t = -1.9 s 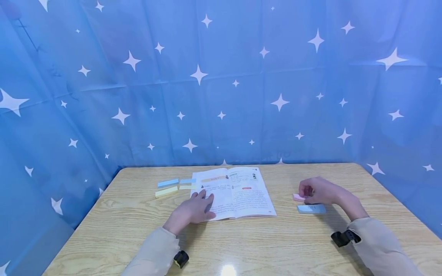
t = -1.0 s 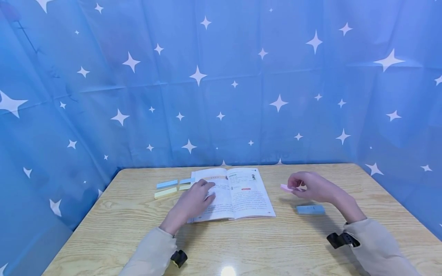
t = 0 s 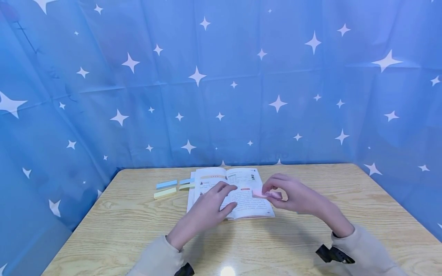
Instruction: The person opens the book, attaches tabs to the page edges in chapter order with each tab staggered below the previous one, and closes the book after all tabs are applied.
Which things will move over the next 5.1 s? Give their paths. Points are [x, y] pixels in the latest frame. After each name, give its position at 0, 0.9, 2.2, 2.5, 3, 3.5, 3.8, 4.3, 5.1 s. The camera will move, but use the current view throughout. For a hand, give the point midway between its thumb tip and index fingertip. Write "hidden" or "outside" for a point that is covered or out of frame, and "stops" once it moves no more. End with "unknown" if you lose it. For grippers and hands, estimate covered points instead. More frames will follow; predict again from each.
pink sticky tab pad: [264, 195] [254, 206] [250, 204] [249, 204] [242, 199] [226, 193] [220, 192] [207, 188] [181, 183]
left hand: [243, 196] [255, 209] [250, 207] [250, 206] [243, 200] [227, 194] [219, 193] [206, 190] [180, 185]
right hand: [272, 197] [259, 209] [265, 204] [265, 202] [266, 196] stops

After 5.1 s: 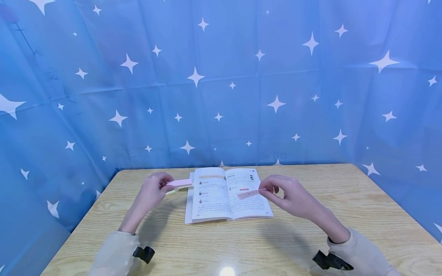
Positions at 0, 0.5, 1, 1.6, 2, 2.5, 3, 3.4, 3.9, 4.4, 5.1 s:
pink sticky tab pad: [179, 183] [168, 190] [164, 197] [163, 201] stops
single pink sticky tab: [249, 194] [249, 195] [249, 194] [250, 192] [261, 178] [269, 168] [269, 168] [266, 166] [266, 168] [267, 172] [268, 177]
left hand: [179, 185] [168, 192] [165, 200] [163, 205] [162, 201] [171, 187] [191, 183] [205, 182] [224, 185] [242, 194] [254, 199]
right hand: [266, 194] [265, 194] [266, 194] [267, 192] [275, 179] [283, 169] [282, 169] [280, 166] [281, 167] [281, 171] [281, 175]

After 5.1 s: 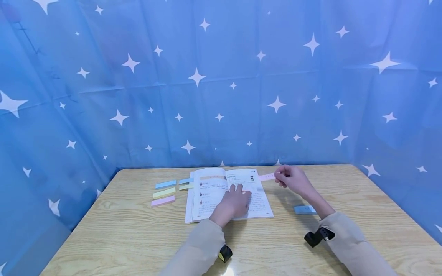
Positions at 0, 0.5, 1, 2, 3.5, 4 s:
single pink sticky tab: [268, 177] [268, 186] [268, 189] stops
left hand: [254, 199] [259, 202] stops
right hand: [281, 175] [281, 184] [281, 187] [282, 187] [271, 194] [267, 188]

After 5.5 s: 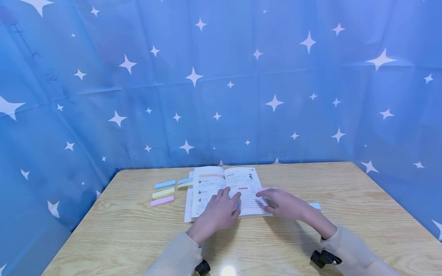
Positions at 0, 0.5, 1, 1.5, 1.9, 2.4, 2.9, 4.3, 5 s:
single pink sticky tab: hidden [269, 190] [269, 190] [269, 190] [269, 190] [270, 188] [265, 172] [232, 151] [217, 150]
left hand: [245, 203] [233, 209] [222, 213] [223, 214] [223, 214] [223, 214] [222, 213] [226, 181] [230, 180]
right hand: [265, 202] [267, 207] [268, 212] [266, 212] [266, 213] [267, 205] [267, 192] [241, 184] [231, 193]

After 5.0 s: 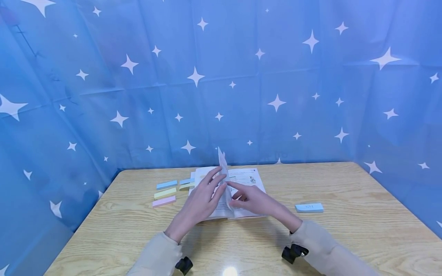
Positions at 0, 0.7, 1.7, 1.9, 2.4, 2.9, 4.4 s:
single pink sticky tab: [219, 150] [194, 172] [183, 197] stops
left hand: [232, 181] [220, 191] [216, 204] [216, 205] [224, 202] [225, 205] [223, 207]
right hand: [233, 193] [234, 207] [233, 207] [233, 210] [233, 210] [232, 193] [227, 183]

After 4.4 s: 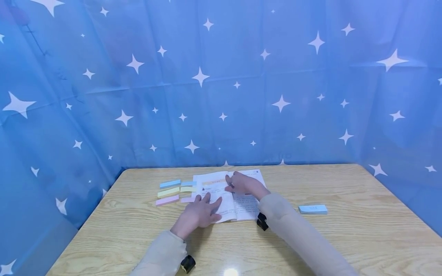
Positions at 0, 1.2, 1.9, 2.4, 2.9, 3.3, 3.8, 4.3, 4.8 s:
right hand: [230, 184] [237, 226] [244, 225] [245, 223] [246, 207] [259, 205] [276, 205] [291, 204] [302, 209]

